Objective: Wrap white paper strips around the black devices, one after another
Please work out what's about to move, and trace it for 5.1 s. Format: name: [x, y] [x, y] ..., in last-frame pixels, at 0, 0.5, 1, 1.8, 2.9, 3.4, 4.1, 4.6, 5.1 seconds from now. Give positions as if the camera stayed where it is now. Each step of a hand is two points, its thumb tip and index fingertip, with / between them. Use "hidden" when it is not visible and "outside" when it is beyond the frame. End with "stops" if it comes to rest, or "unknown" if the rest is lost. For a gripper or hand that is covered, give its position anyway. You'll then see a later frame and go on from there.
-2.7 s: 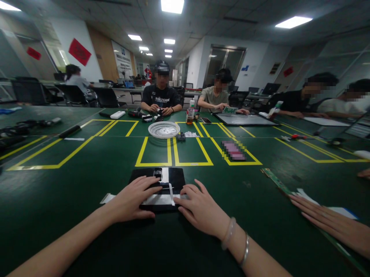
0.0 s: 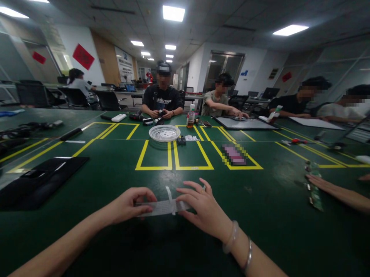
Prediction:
flat black plastic device: [39, 180] [39, 180] [87, 183] [154, 188] [160, 193] [160, 193] [148, 184] [63, 162] [39, 179]
white flat ribbon strip: [153, 209] [148, 209] [147, 210] [147, 221] [153, 203] [152, 204] [139, 194] [71, 168] [57, 176]
left hand: [154, 209]/[154, 204] [109, 174]/[101, 168] unknown
right hand: [182, 213]/[177, 202] [184, 215]/[179, 208] [186, 217]/[177, 211] [182, 228]/[173, 219] [189, 206]/[173, 200] [184, 211]/[174, 205] [191, 196]/[181, 185] [190, 197]/[180, 189] [189, 200]/[179, 195]

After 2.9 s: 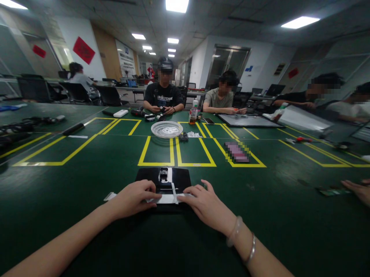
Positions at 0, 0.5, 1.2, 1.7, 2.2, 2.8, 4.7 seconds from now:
flat black plastic device: [162, 189] [162, 189] [151, 180] [67, 157] [43, 172] [41, 173] [41, 175]
white flat ribbon strip: [156, 199] [155, 199] [142, 189] [74, 162] [61, 170] [61, 170] [149, 201]
left hand: [152, 203]/[162, 197] [155, 210]/[162, 195] [146, 201]/[152, 178] [89, 164]/[78, 155] [76, 173]/[77, 180] [70, 166]/[62, 175] [74, 172]/[58, 179]
right hand: [192, 202]/[176, 196] [187, 207]/[177, 201] [194, 192]/[184, 181] [194, 193]/[184, 185] [192, 196]/[182, 191] [191, 198]/[181, 194] [185, 211]/[176, 204]

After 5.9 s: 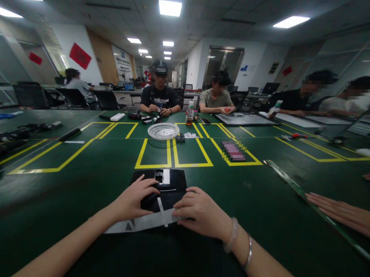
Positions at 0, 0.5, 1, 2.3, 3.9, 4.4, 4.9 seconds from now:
flat black plastic device: [159, 191] [159, 191] [159, 191] [156, 191] [32, 184] stops
white flat ribbon strip: [147, 222] [152, 200] [151, 201] [147, 201] [53, 178] [53, 179] hidden
left hand: [151, 213]/[159, 194] [150, 199]/[146, 198] [151, 197]/[139, 198] [152, 216]/[159, 187] [64, 173]/[50, 187] [64, 176]/[49, 189] unknown
right hand: [178, 222]/[171, 216] [183, 206]/[176, 202] [181, 208]/[176, 204] [185, 198]/[178, 193] [183, 203]/[179, 203] stops

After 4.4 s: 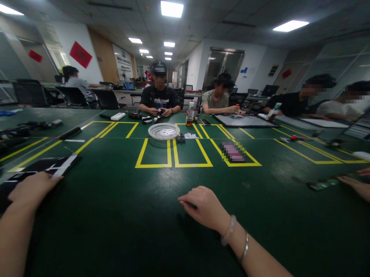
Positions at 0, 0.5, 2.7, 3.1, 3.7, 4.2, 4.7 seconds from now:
flat black plastic device: [34, 182] [34, 182] [37, 179] [139, 169] [156, 190] stops
white flat ribbon strip: [54, 177] hidden [143, 207] [136, 220] [139, 223] [150, 201] [150, 200]
right hand: [183, 202]/[179, 203] [183, 203]/[179, 203] [183, 214]/[174, 206] [180, 220]/[170, 212] [180, 217]/[170, 211] [190, 200]/[176, 195] [185, 206]/[174, 199]

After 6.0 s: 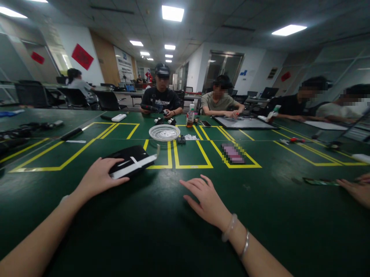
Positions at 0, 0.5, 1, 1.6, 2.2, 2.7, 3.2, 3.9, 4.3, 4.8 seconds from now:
flat black plastic device: [123, 165] [89, 171] [36, 181] [36, 181] [36, 181] [36, 181] [35, 182] [134, 165] [157, 188] [155, 190]
white flat ribbon strip: [117, 174] hidden hidden [77, 168] [148, 197] [146, 202] [146, 203] [140, 212] [145, 220] [149, 200]
right hand: [187, 196]/[180, 182] [186, 199]/[178, 184] [186, 201]/[177, 188] [186, 202]/[177, 190] [185, 208]/[175, 189] [182, 214]/[175, 204] [183, 215]/[175, 205] [183, 216]/[172, 208] [184, 219]/[172, 212] [188, 201]/[174, 197]

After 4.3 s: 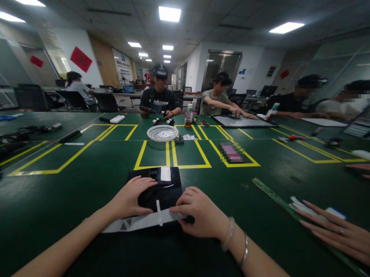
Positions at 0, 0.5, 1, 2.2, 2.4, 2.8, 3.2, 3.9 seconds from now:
flat black plastic device: [154, 189] [153, 191] [153, 191] [153, 191] [149, 182] [80, 162] [37, 181] [33, 185]
white flat ribbon strip: [142, 222] [147, 201] [148, 201] [147, 201] [137, 193] [86, 169] [57, 175] [56, 178]
left hand: [150, 211]/[157, 184] [148, 203]/[154, 196] [149, 203]/[162, 200] [150, 213]/[157, 185] [142, 200]/[146, 178] [97, 170]/[91, 162] [68, 174]/[55, 182] [70, 175]/[60, 194]
right hand: [182, 220]/[170, 213] [186, 202]/[172, 198] [185, 205]/[173, 201] [181, 203]/[173, 187] [183, 202]/[174, 186] [183, 204]/[174, 188] [182, 205]/[173, 190] [181, 207]/[171, 200]

